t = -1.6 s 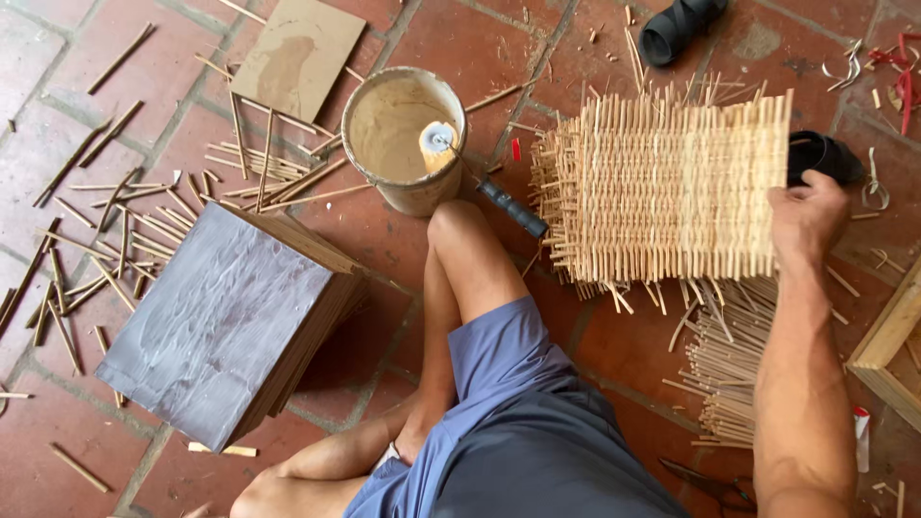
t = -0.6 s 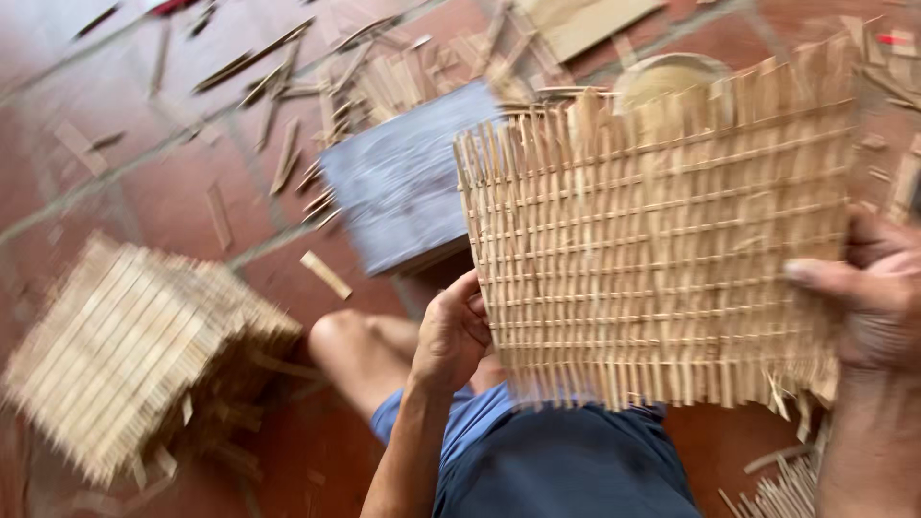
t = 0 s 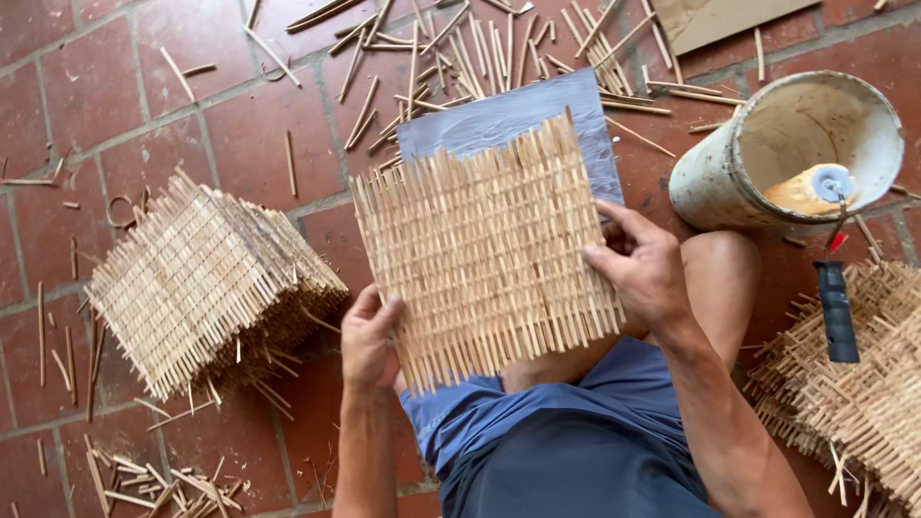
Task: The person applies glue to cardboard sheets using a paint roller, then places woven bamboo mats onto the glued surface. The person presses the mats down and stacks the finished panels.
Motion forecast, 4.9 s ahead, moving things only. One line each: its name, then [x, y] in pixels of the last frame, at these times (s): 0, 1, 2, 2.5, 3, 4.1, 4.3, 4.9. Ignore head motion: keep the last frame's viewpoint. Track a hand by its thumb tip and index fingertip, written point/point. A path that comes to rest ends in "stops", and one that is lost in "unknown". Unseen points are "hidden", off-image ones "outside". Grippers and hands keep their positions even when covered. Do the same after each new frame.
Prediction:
woven bamboo mat: [485, 252] [487, 168] [502, 161] [507, 161] [508, 158] [527, 243] [541, 268] [540, 287]
left hand: [396, 295]/[397, 275] [397, 203]/[393, 182] [412, 201]/[411, 189] [411, 194]/[410, 186] [410, 188]/[414, 183] [421, 274]/[424, 267] [432, 303]/[434, 294] [437, 323]/[435, 315]
right hand: [588, 248]/[594, 203] [593, 162]/[596, 138] [604, 150]/[609, 147] [619, 144]/[617, 143] [626, 146]/[621, 140] [636, 270]/[640, 259] [647, 301]/[658, 292] [645, 317]/[658, 309]

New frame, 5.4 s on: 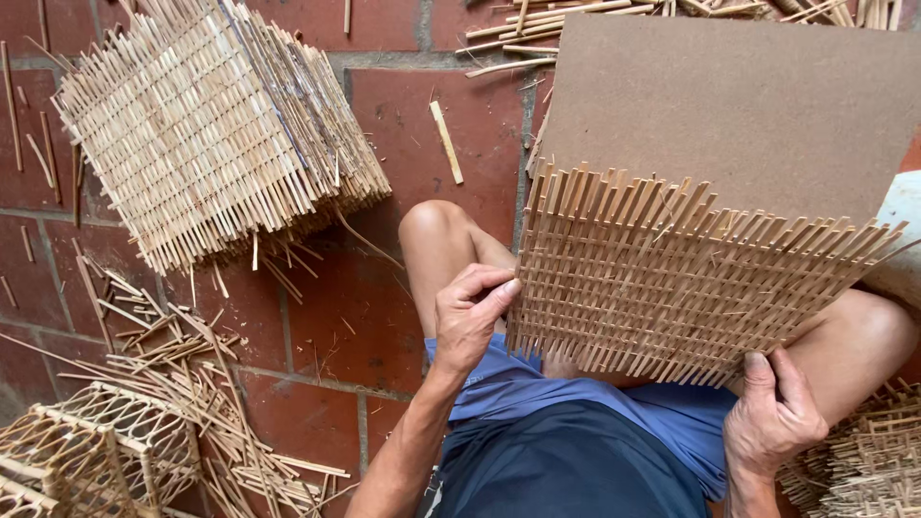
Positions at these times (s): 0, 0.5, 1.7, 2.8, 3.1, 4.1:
woven bamboo mat: [684, 281] [647, 294] [601, 279] [628, 311] [650, 295] [668, 263]
left hand: [514, 287]/[517, 278] [504, 292]/[506, 284] [484, 292]/[483, 276] [463, 268]/[470, 256] [474, 281]/[480, 268] [526, 276]/[530, 241]
right hand: [754, 360]/[770, 353] [748, 364]/[767, 355] [714, 368]/[728, 357] [801, 434]/[755, 411] [795, 373]/[792, 360] [807, 317]/[794, 303]

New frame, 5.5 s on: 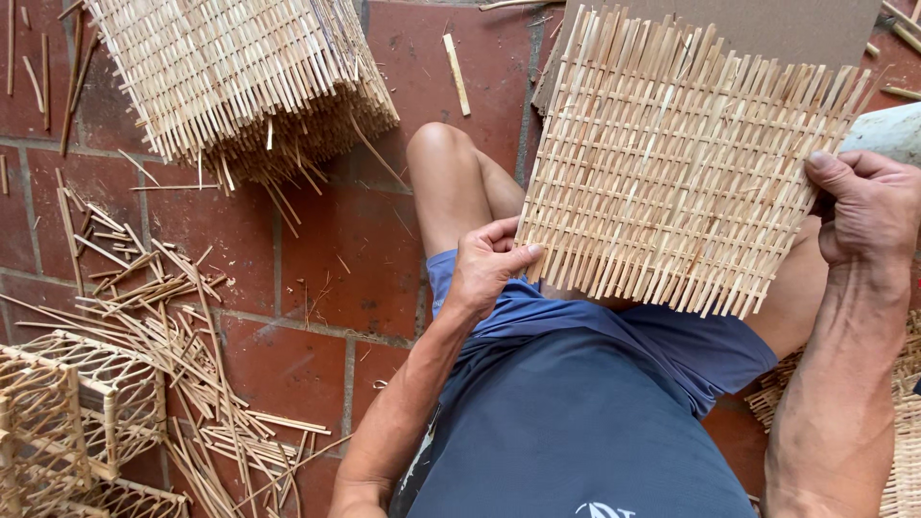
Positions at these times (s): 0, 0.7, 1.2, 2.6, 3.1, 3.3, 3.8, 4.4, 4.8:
woven bamboo mat: [684, 165] [671, 175] [654, 157] outside outside outside [200, 19] stops
cardboard sheet: [748, 29] [748, 29] [748, 29] [748, 29] [748, 29] [748, 29] [748, 29] [748, 29] [850, 46]
left hand: [537, 249]/[539, 221] [531, 192]/[534, 184] [492, 196]/[483, 151] [151, 71]/[143, 56] [150, 85]/[120, 40] [144, 70]/[151, 35] [249, 84]/[219, 51] [554, 120]/[532, 74] [546, 123]/[526, 80]
right hand: [812, 160]/[815, 171] [827, 183]/[804, 209] [790, 228]/[804, 207] outside outside outside [831, 215]/[888, 200] outside outside

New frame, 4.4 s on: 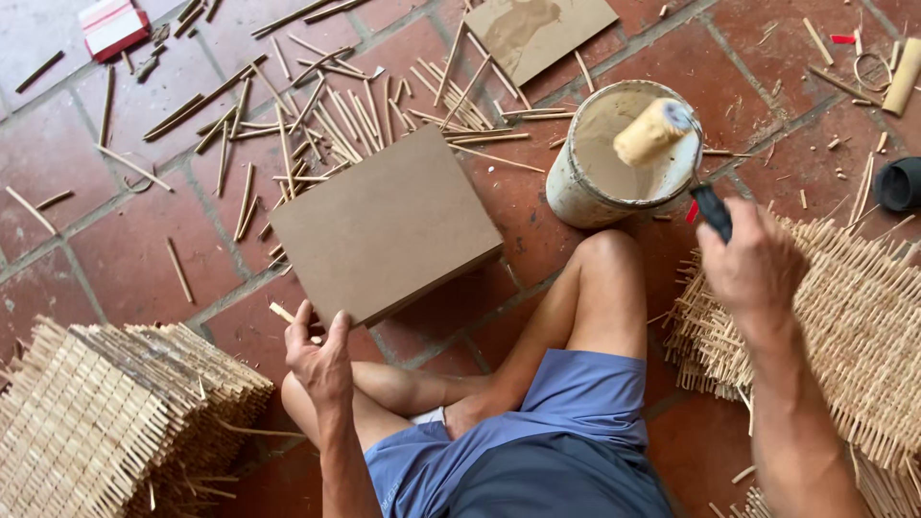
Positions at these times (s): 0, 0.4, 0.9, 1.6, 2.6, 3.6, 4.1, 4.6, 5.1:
paint roller with black handle: [691, 173] [614, 157] [664, 180] [676, 183] [419, 179] [395, 147] [483, 98] [339, 134] [486, 84]
cardboard sheet: [386, 227] [384, 234] [373, 238] [380, 232] [404, 206] [403, 211] [399, 215] stops
left hand: [342, 314]/[310, 299] [339, 319]/[311, 303] [331, 322]/[302, 308] [337, 317]/[310, 302] [349, 311]/[333, 295] [353, 316]/[339, 301] stops
right hand: [710, 225]/[726, 213] [648, 165]/[649, 168] [697, 216]/[703, 195] [708, 220]/[699, 214] [506, 174]/[483, 144] [462, 138]/[449, 118] [526, 99]/[520, 90] [400, 108]/[386, 101] [527, 78]/[521, 65]

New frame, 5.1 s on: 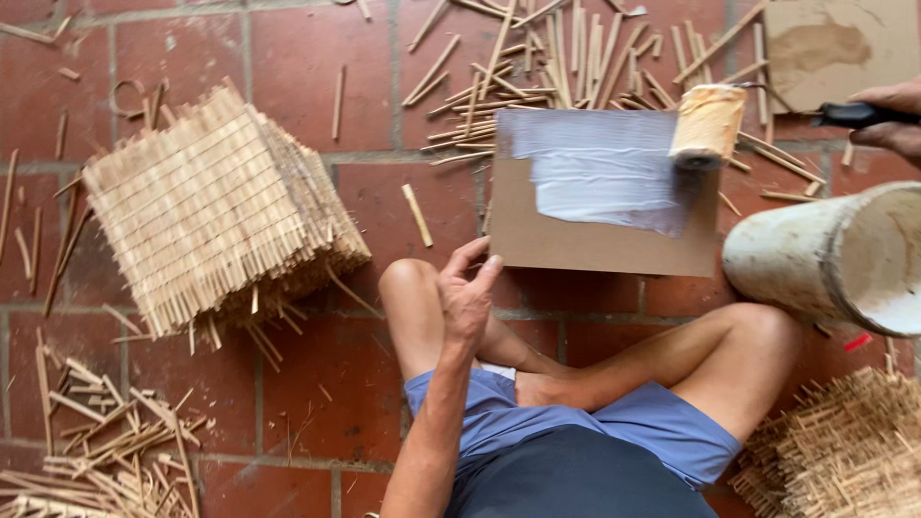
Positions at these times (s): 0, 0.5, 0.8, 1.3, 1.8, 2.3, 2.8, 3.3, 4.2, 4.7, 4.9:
paint roller with black handle: [780, 108] [559, 121] [792, 158] [556, 148] [789, 195] [581, 192] [779, 241] [595, 229] outside [865, 395] [873, 388]
cardboard sheet: [604, 191] [606, 193] [609, 197] [603, 195] [605, 196] [603, 212] stops
left hand: [496, 261]/[489, 241] [496, 261]/[490, 245] [491, 262]/[486, 246] [494, 256]/[490, 244] [489, 261]/[486, 249] [477, 280]/[476, 265] [462, 285]/[463, 274] [436, 301]/[437, 290] [496, 315]/[499, 305] [534, 348]/[540, 341] [554, 365]/[560, 358]
right hand: [825, 127]/[829, 108] [618, 133]/[609, 116] [865, 176]/[859, 151] [621, 160]/[615, 139] [836, 225]/[838, 193] [652, 210]/[651, 183] [801, 275]/[797, 244] [658, 249]/[657, 223] outside [819, 449]/[856, 441] outside

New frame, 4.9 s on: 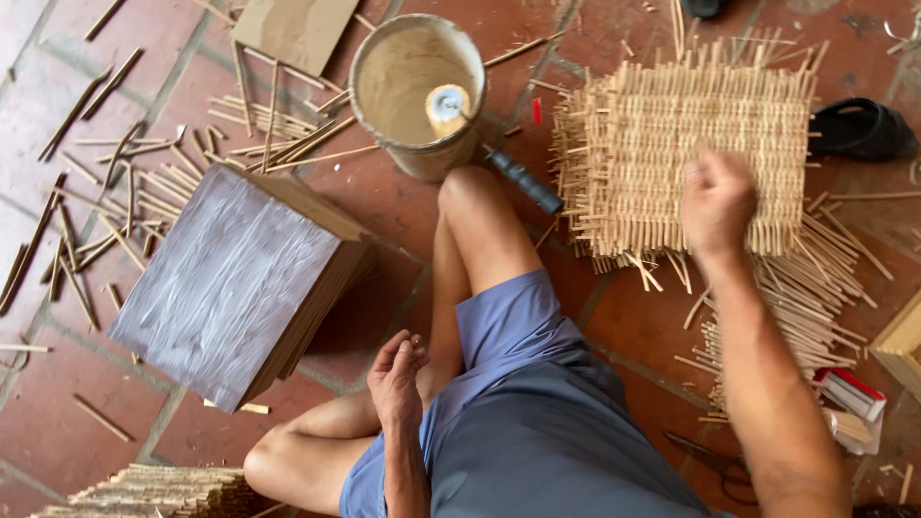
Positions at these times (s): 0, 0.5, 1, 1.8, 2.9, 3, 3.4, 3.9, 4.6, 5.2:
woven bamboo mat: [698, 155] [686, 166] [709, 162] [504, 162] [371, 344] [386, 346] [355, 341] [261, 249] [280, 242] [284, 235]
left hand: [405, 344]/[407, 333] [461, 331]/[462, 320] [535, 302]/[524, 272] [407, 289]/[407, 267] [292, 459]/[269, 440] [296, 458]/[275, 437] [261, 459]/[236, 436] [156, 355]/[143, 344] [169, 348]/[172, 338] [185, 342]/[183, 340]
right hand: [693, 166]/[691, 151] [765, 87]/[753, 89] [821, 86]/[814, 94] [631, 57]/[616, 50] [399, 285]/[360, 241] [403, 288]/[364, 247] [391, 271]/[376, 253] [298, 180]/[288, 171] [306, 174]/[302, 166] [316, 163]/[315, 164]

